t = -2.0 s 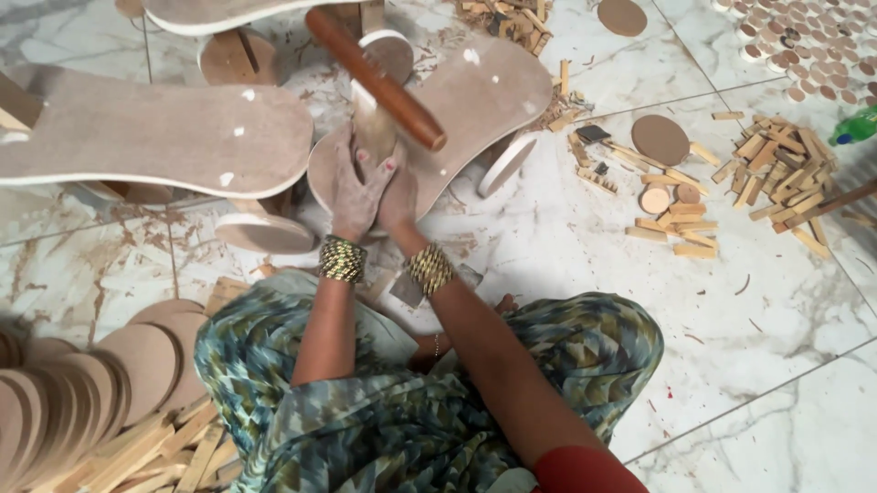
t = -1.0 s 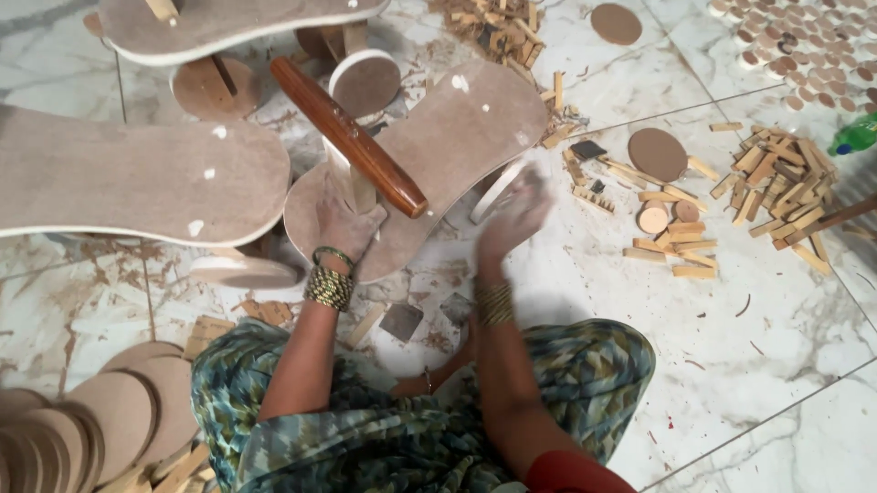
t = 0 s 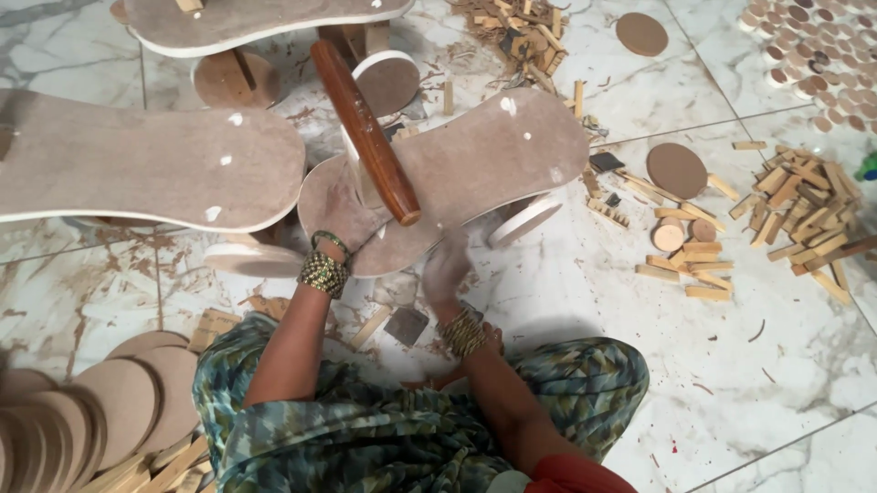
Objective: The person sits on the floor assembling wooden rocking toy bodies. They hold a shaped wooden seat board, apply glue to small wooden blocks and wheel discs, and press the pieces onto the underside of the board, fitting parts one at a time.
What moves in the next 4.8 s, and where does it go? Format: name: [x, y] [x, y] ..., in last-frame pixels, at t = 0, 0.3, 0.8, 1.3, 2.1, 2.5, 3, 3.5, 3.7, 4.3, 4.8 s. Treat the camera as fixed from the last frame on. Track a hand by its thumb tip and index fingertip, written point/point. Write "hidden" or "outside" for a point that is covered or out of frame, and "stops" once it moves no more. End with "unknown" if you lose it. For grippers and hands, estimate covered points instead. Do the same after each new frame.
wooden ride-on toy with glossy brown handlebar: [445, 175] [447, 173] [446, 180] [409, 191] [415, 187] [414, 190] [413, 189] [412, 189] [415, 190] stops
wooden ride-on toy with white-edged seat: [137, 162] [137, 162] [130, 161] [94, 147] stops
small folded grey piece of sandpaper: [452, 242] [558, 203] [587, 157] [560, 183] [521, 185] [543, 188] [477, 227] [462, 240] [506, 210] [450, 257] [524, 198]
left hand: [402, 208]/[365, 161] [332, 197]/[302, 166] [296, 199]/[282, 171] [230, 191]/[223, 172] [371, 217]/[330, 191] [365, 212]/[329, 186] [364, 220]/[330, 189] [363, 219]/[328, 190] [367, 223]/[333, 194] [373, 223]/[337, 194] [384, 226]/[349, 196]
right hand: [453, 232]/[457, 220] [549, 204]/[560, 181] [592, 154]/[590, 143] [560, 189]/[561, 174] [536, 199]/[539, 183] [552, 201]/[565, 194] [469, 230]/[481, 213] [449, 242]/[448, 242] [504, 220]/[501, 212] [445, 243]/[449, 240] [519, 210]/[523, 202]

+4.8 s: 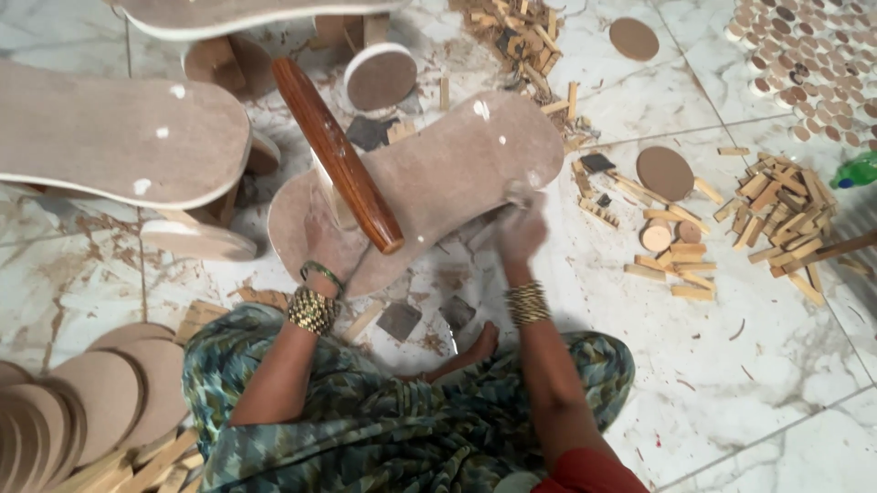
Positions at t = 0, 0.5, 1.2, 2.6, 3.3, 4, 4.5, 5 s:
wooden ride-on toy with glossy brown handlebar: [418, 186] [417, 186] [418, 185] [416, 184] [435, 176] [402, 183] [383, 181] [384, 183]
small folded grey piece of sandpaper: [518, 196] [541, 184] [434, 263] [454, 242] [601, 166] [516, 301] [451, 310] [446, 141]
left hand: [379, 219]/[344, 188] [378, 219]/[343, 186] [379, 216]/[342, 183] [376, 217]/[341, 183] [364, 175]/[353, 155] [421, 253]/[376, 233] [334, 223]/[333, 196] [338, 226]/[326, 198]
right hand: [513, 208]/[517, 199] [541, 193]/[546, 185] [432, 257]/[429, 249] [461, 233]/[466, 219] [596, 168]/[606, 170] [504, 308]/[512, 304] [469, 304]/[455, 285] [448, 141]/[453, 138]

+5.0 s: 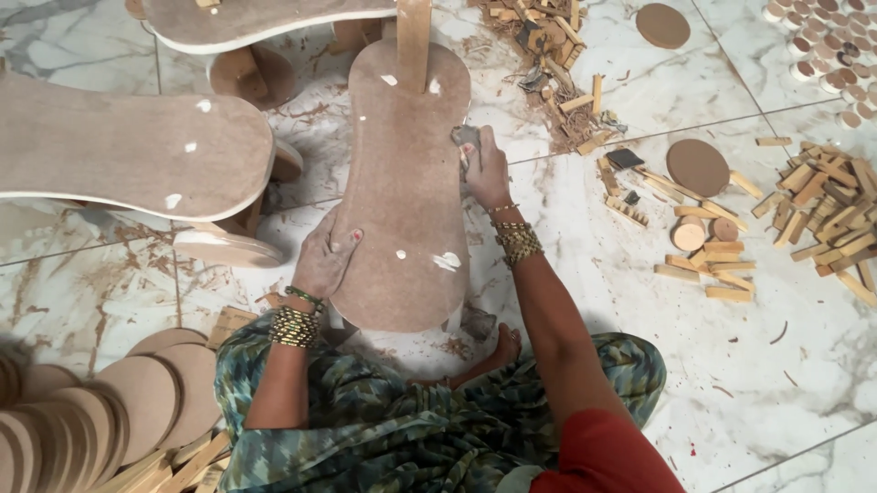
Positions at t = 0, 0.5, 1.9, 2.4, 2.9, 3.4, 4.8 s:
wooden ride-on toy with glossy brown handlebar: [404, 186] [404, 188] [396, 164] [394, 160] [396, 162] [398, 171] [401, 170]
small folded grey piece of sandpaper: [466, 141] [464, 161] [466, 248] [466, 245] [462, 213] [471, 249] [467, 269]
left hand: [360, 231]/[348, 203] [357, 232]/[342, 203] [349, 211]/[338, 190] [345, 205]/[337, 193] [350, 207]/[340, 191] [348, 217]/[341, 201] [331, 256]/[339, 223]
right hand: [468, 142]/[473, 138] [468, 161]/[468, 152] [462, 256]/[461, 236] [448, 253]/[456, 239] [449, 227]/[457, 226] [462, 254]/[464, 243] [463, 267]/[468, 260]

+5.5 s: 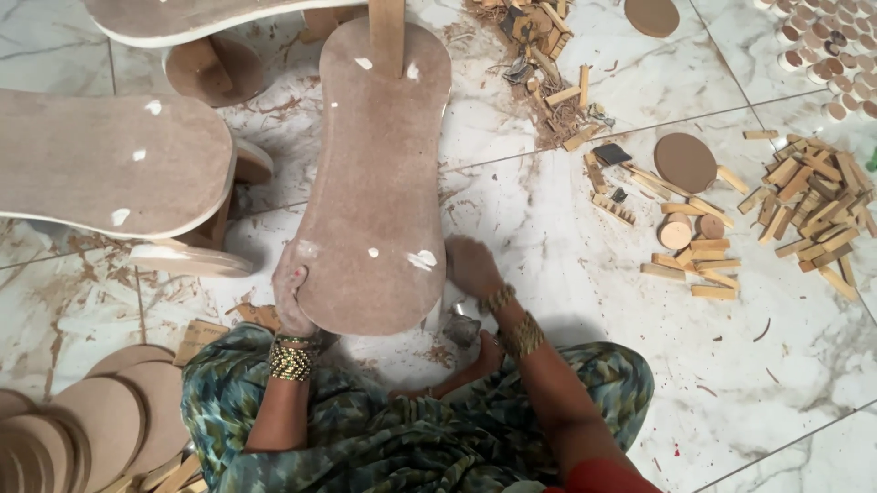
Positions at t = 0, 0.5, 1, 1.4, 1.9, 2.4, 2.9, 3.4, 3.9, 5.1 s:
wooden ride-on toy with glossy brown handlebar: [380, 175] [380, 172] [379, 176] [378, 177] [379, 165] [380, 159] [392, 158] [403, 151] [407, 139] [416, 140]
small folded grey piece of sandpaper: [451, 249] [448, 244] [445, 240] [443, 236] [444, 231] [421, 332] [471, 287] [531, 232] [525, 231] [568, 178]
left hand: [298, 267]/[313, 232] [303, 264]/[316, 228] [297, 267]/[313, 233] [295, 269]/[308, 233] [298, 257]/[307, 220] [302, 248]/[313, 212] [332, 253]/[333, 221] [405, 243]/[414, 212] [421, 225]/[412, 199] [272, 200]/[274, 193]
right hand: [434, 257]/[441, 255] [423, 232]/[424, 233] [417, 251]/[415, 244] [438, 236]/[439, 236] [438, 234]/[431, 228] [422, 358]/[411, 325] [443, 292]/[462, 269] [529, 246]/[527, 236] [526, 250]/[523, 235] [568, 192]/[575, 190]

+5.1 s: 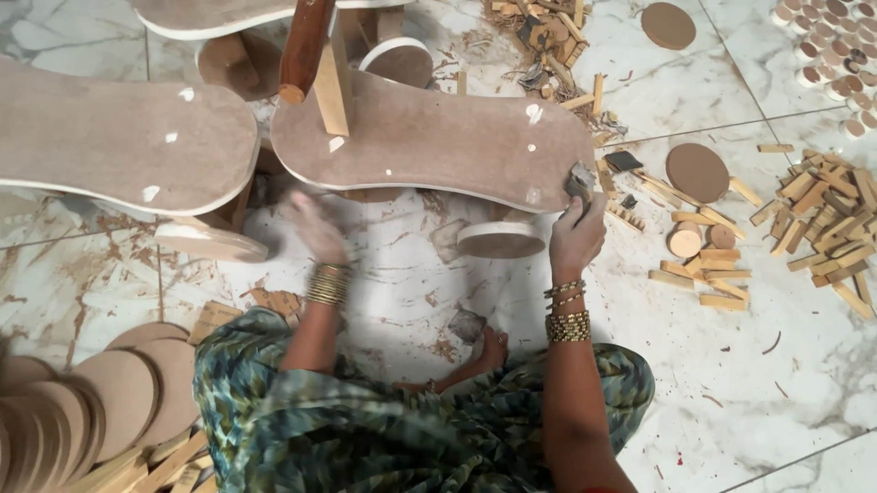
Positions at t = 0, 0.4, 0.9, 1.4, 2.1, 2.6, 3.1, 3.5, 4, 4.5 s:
wooden ride-on toy with glossy brown handlebar: [432, 140] [437, 153] [460, 193] [461, 197] [464, 188] [467, 208] [461, 222] [454, 226] stops
small folded grey piece of sandpaper: [580, 182] [591, 178] [599, 182] [512, 206] [510, 266] [565, 215] [567, 227] [569, 230] hidden hidden
left hand: [291, 192]/[293, 186] [309, 174]/[309, 167] [371, 263]/[316, 208] [409, 241]/[400, 223] [430, 236]/[402, 224] [420, 273]/[407, 248] [408, 282]/[394, 255] [402, 283]/[387, 255] stops
right hand: [579, 196]/[585, 194] [591, 190]/[598, 187] [604, 192]/[624, 171] [512, 238]/[511, 227] [526, 267]/[520, 264] [553, 241]/[563, 206] [557, 243]/[560, 224] [564, 236]/[563, 228] [556, 239]/[561, 237] [559, 248]/[561, 247]

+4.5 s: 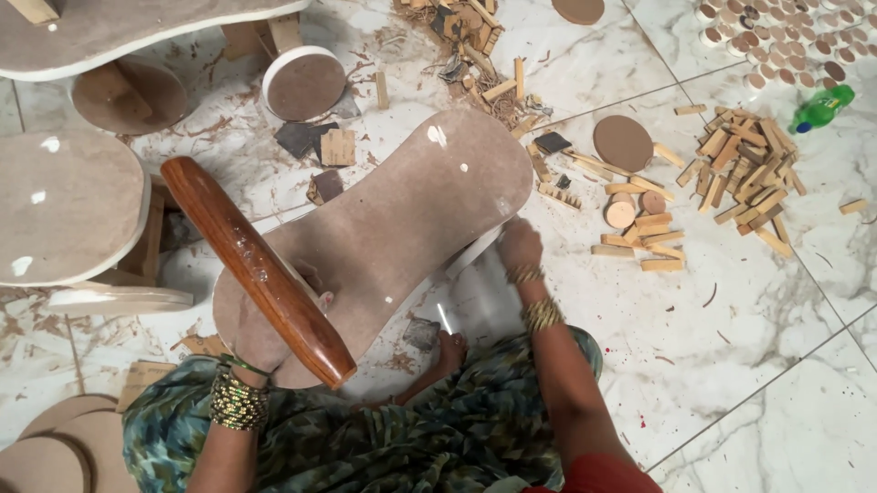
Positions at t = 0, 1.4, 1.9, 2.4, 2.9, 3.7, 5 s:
wooden ride-on toy with glossy brown handlebar: [384, 242] [363, 213] stops
small folded grey piece of sandpaper: hidden [538, 174] [401, 249] [426, 256] [450, 262] [461, 238] [432, 261]
left hand: [334, 305]/[315, 282] [341, 270]/[308, 262] [341, 285]/[312, 271] [343, 281]/[321, 247] stops
right hand: [504, 234]/[506, 232] [529, 190]/[539, 178] [421, 283]/[411, 250] [414, 274]/[405, 253] [442, 278]/[428, 263] [482, 251]/[456, 232] [437, 259]/[432, 262]

